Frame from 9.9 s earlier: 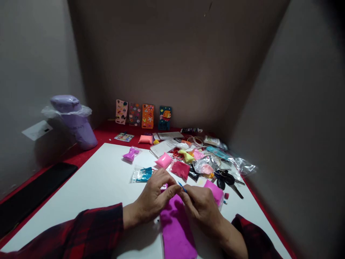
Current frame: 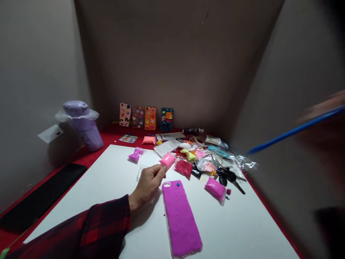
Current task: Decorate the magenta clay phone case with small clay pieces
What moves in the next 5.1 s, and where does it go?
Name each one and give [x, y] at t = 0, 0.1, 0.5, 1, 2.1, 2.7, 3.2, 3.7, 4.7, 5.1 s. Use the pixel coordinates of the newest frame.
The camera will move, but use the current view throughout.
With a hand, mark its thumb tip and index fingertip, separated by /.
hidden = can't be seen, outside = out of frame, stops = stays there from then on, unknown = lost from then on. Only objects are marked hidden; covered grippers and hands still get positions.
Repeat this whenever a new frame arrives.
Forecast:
blue sculpting tool: hidden [212, 169] [196, 184] [197, 179] [194, 177] [197, 172] [195, 177] stops
left hand: [167, 167]/[163, 180] [167, 168]/[162, 180] [162, 177]/[166, 177] [166, 176]/[166, 182] [168, 179]/[171, 184] [169, 179]/[172, 184] [177, 181]/[181, 183] [178, 181]/[181, 183] [176, 182]/[177, 184] [176, 182]/[178, 184]

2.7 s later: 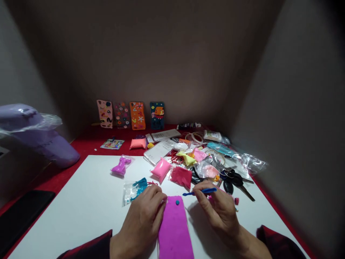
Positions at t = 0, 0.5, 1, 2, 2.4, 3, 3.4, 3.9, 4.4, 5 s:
blue sculpting tool: [201, 192] [198, 199] [196, 198] [196, 199] [196, 198] [197, 197] [196, 198] [197, 198] [218, 197] [221, 200]
left hand: [164, 201]/[169, 206] [174, 204]/[180, 206] [176, 202]/[180, 205] [174, 203]/[176, 207] [173, 202]/[176, 206] [173, 203]/[177, 205] [172, 203]/[176, 206] [174, 202]/[177, 204] [185, 224]/[183, 233] [149, 183]/[151, 185]
right hand: [199, 193]/[194, 194] [196, 199]/[193, 199] [195, 199]/[191, 200] [195, 200]/[190, 200] [196, 199]/[190, 199] [197, 199]/[191, 198] [195, 200]/[191, 200] [197, 199]/[192, 200] [211, 198]/[203, 200] [213, 198]/[207, 197]

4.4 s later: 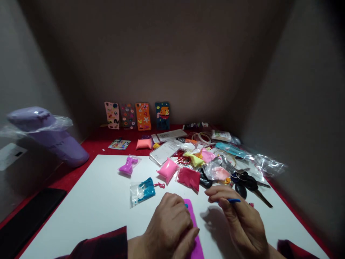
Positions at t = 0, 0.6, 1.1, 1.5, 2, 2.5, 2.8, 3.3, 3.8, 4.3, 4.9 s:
blue sculpting tool: [231, 201] [234, 204] [232, 207] [211, 214] [206, 218] [197, 212] [185, 211] [189, 223] [198, 228] [203, 239] [211, 231]
small red clay strand: [160, 185] [160, 185] [162, 188] [183, 205] [187, 217] [184, 214] [178, 212] [183, 218] [190, 225] [188, 230] [170, 248]
left hand: [194, 228]/[192, 238] [156, 184]/[157, 185] [157, 186]/[158, 193] [181, 209]/[177, 214] [187, 214]/[182, 219] [185, 220]/[184, 223] [175, 211]/[177, 218] [181, 219]/[180, 226] [191, 237]/[190, 232] [188, 232]/[189, 235] [171, 224]/[174, 239]
right hand: [223, 201]/[213, 203] [224, 201]/[218, 200] [223, 205]/[217, 205] [195, 221]/[193, 213] [194, 218]/[190, 223] [187, 217]/[195, 231] [185, 215]/[185, 225] [186, 227]/[185, 234] [189, 229]/[194, 242] [194, 234]/[187, 233] [199, 226]/[197, 232]

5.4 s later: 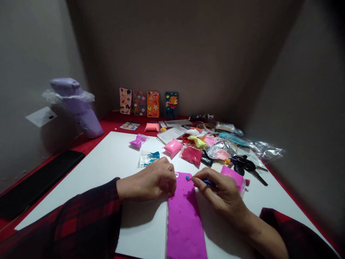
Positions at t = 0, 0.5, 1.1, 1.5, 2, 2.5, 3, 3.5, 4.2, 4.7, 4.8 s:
blue sculpting tool: [207, 183] [201, 191] [202, 190] [199, 193] [204, 193] [205, 193] [207, 193] [208, 197] [211, 194] [212, 199] [211, 199]
small red clay strand: [179, 190] [186, 189] [187, 186] [186, 188] [188, 186] stops
left hand: [173, 192]/[173, 197] [182, 179]/[178, 178] [188, 185]/[185, 181] [191, 189]/[185, 181] [189, 188]/[189, 191] [191, 181]/[186, 196] [189, 174]/[183, 196] [190, 181]/[184, 195] [192, 179]/[183, 191] [192, 179]/[184, 191] [193, 182]/[184, 191]
right hand: [197, 180]/[195, 184] [196, 191]/[192, 194] [195, 190]/[189, 188] [195, 193]/[185, 186] [196, 193]/[190, 191] [198, 193]/[191, 190] [198, 190]/[190, 188] [195, 191]/[188, 184] [196, 190]/[190, 187] [195, 190]/[191, 189] [195, 190]/[190, 190]

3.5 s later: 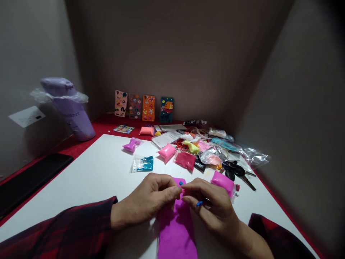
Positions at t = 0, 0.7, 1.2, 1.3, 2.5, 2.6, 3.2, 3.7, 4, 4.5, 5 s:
left hand: [183, 188]/[177, 202] [185, 186]/[176, 198] [185, 186]/[177, 198] [186, 189]/[177, 198] [184, 187]/[176, 200] [183, 185]/[175, 198] [186, 189]/[178, 195] [187, 188]/[179, 198] [184, 184]/[176, 199] [185, 186]/[176, 201] [183, 184]/[180, 199]
right hand: [188, 197]/[181, 191] [188, 197]/[183, 194] [188, 196]/[183, 196] [188, 197]/[183, 197] [187, 198]/[181, 194] [186, 198]/[182, 191] [187, 195]/[183, 192] [189, 198]/[184, 198] stops

